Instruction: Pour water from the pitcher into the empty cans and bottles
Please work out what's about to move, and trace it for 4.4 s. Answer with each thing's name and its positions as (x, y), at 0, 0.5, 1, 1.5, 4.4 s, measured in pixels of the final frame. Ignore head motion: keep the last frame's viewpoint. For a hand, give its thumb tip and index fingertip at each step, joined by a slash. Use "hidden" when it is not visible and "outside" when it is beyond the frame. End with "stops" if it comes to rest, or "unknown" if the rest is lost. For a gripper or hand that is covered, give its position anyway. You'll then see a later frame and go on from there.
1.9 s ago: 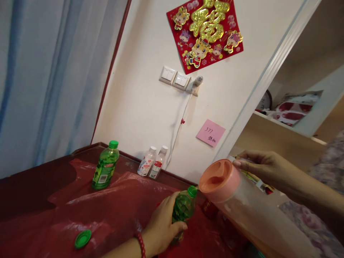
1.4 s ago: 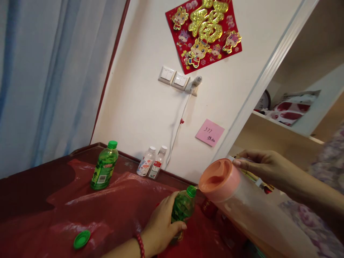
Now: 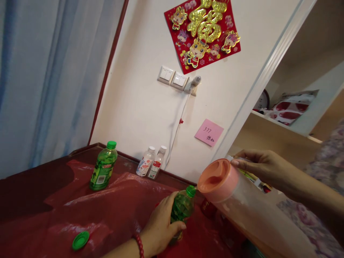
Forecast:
clear pitcher with orange lid: (249, 209) (249, 209) (249, 208) (249, 208) (267, 250)
green plastic bottle: (182, 210) (181, 209) (181, 210) (181, 210) (185, 204)
left hand: (179, 226)/(183, 193) (178, 227)/(182, 193) (179, 226)/(183, 193) (178, 227)/(183, 193) (191, 205)/(181, 181)
right hand: (229, 161)/(233, 170) (230, 163)/(234, 169) (229, 162)/(234, 168) (229, 161)/(234, 168) outside

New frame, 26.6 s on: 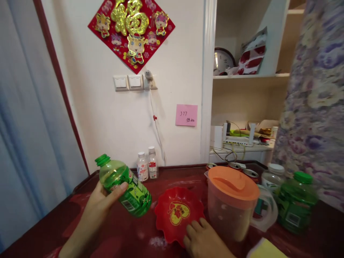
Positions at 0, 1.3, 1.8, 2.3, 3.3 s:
clear pitcher with orange lid: (231, 204) (231, 204) (223, 194) (215, 183) (188, 177)
green plastic bottle: (125, 187) (159, 195) (161, 198) stops
red scalloped plate: (179, 213) (170, 208) stops
left hand: (127, 178)/(124, 169) (165, 196)/(156, 179) (167, 201)/(159, 182) (164, 204)/(160, 182) (162, 211)/(160, 183)
right hand: (179, 237)/(188, 243) (258, 186)/(249, 188) unknown

